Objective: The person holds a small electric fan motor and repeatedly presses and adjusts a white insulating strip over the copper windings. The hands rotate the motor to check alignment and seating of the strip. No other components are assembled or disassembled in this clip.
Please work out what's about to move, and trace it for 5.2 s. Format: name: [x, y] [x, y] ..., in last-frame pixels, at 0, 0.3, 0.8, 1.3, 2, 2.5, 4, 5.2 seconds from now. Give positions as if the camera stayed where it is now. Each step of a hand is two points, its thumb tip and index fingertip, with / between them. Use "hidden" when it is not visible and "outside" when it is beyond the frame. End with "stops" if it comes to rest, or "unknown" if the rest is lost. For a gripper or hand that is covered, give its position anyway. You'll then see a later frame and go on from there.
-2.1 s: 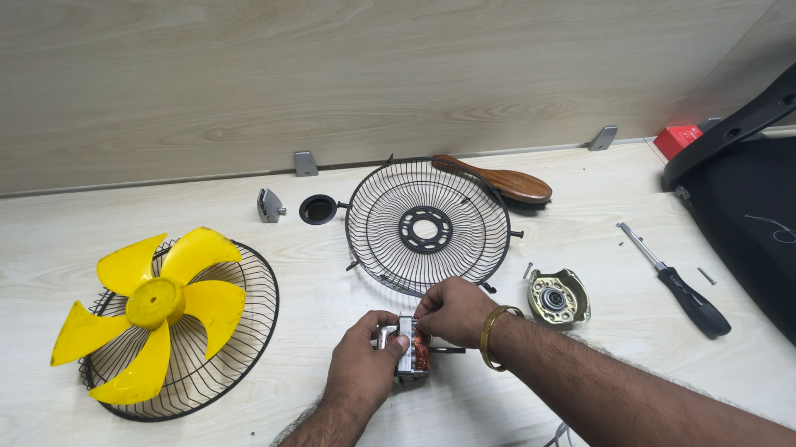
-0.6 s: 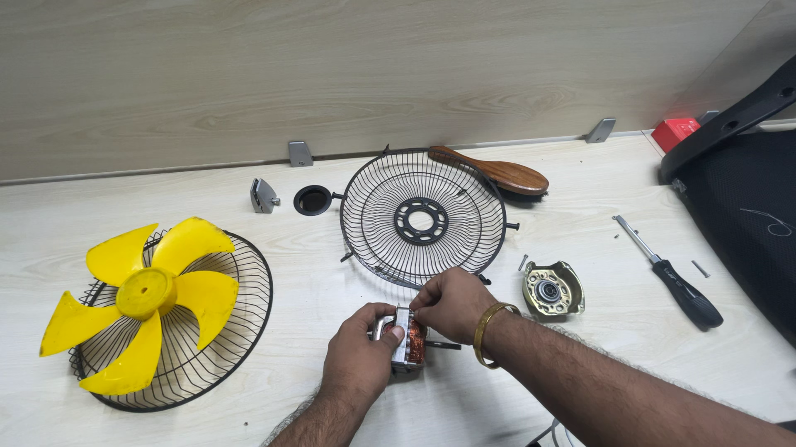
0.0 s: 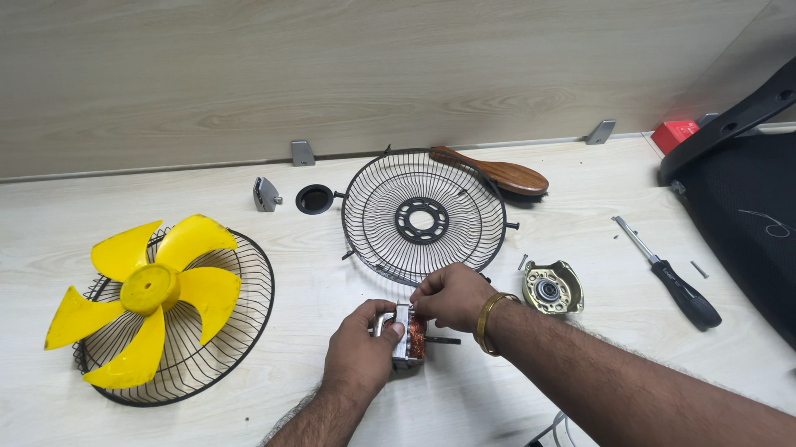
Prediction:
right hand: [415, 304]/[416, 307] [419, 315]/[419, 313] [417, 313]/[417, 304] [414, 322]/[411, 305] [416, 305]/[415, 308] [416, 317]/[419, 314] [419, 320]/[421, 322] [414, 312]/[408, 308]

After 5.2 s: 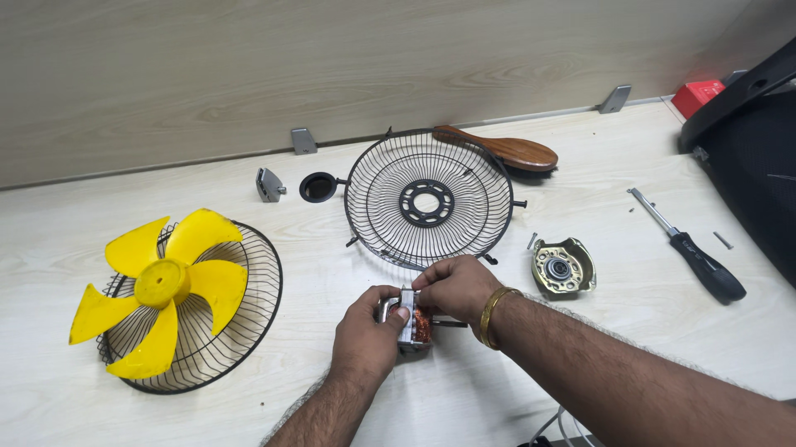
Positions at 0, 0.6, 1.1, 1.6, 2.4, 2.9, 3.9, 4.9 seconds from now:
right hand: [421, 296]/[415, 292] [427, 305]/[429, 305] [424, 306]/[425, 296] [428, 284]/[429, 284] [422, 300]/[426, 299] [425, 306]/[423, 300] [427, 301]/[426, 290] [426, 296]/[430, 304]

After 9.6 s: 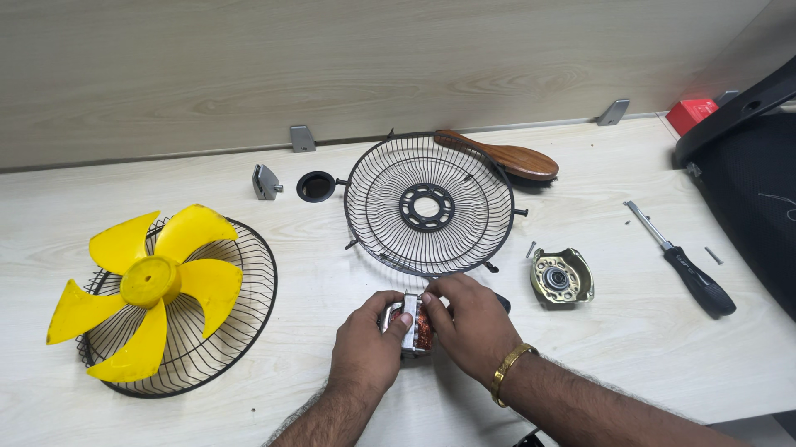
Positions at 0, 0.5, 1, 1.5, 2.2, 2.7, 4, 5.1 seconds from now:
left hand: [403, 315]/[403, 309] [402, 318]/[402, 311] [403, 317]/[402, 309] [404, 319]/[401, 309] [403, 319]/[400, 309] [406, 320]/[401, 310] [420, 319]/[411, 303] [412, 318]/[407, 306]
right hand: [428, 299]/[432, 294] [424, 297]/[426, 302] [429, 307]/[430, 302] [425, 296]/[430, 298] [425, 299]/[428, 303] [428, 308]/[433, 304] [444, 300]/[437, 312] [434, 301]/[434, 305]

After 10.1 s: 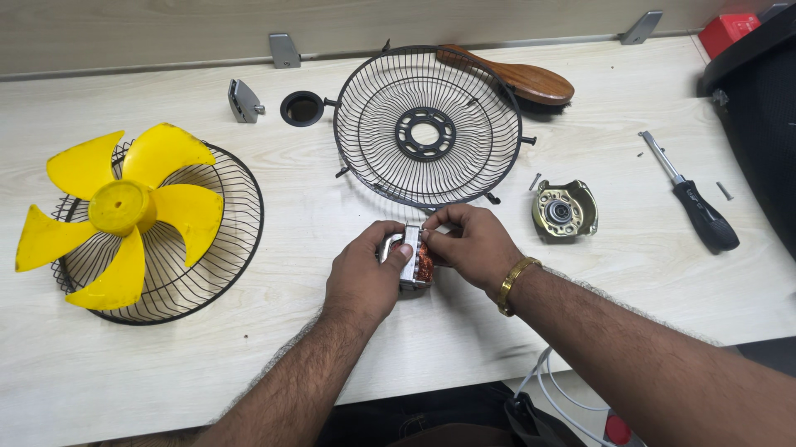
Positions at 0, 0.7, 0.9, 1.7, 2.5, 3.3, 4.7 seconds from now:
left hand: [405, 247]/[401, 238] [399, 246]/[394, 235] [399, 246]/[394, 238] [399, 243]/[394, 234] [397, 246]/[391, 233] stops
right hand: [427, 235]/[424, 234] [426, 236]/[427, 240] [429, 242]/[427, 229] [415, 225]/[418, 231] [412, 231]/[416, 229] [413, 224]/[410, 234] [409, 219]/[415, 215]

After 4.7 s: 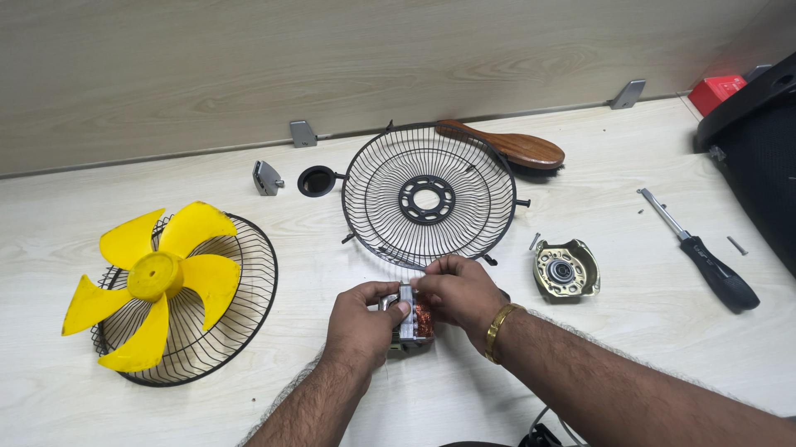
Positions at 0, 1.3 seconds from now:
right hand: [417, 282]/[423, 277] [633, 241]/[632, 231]

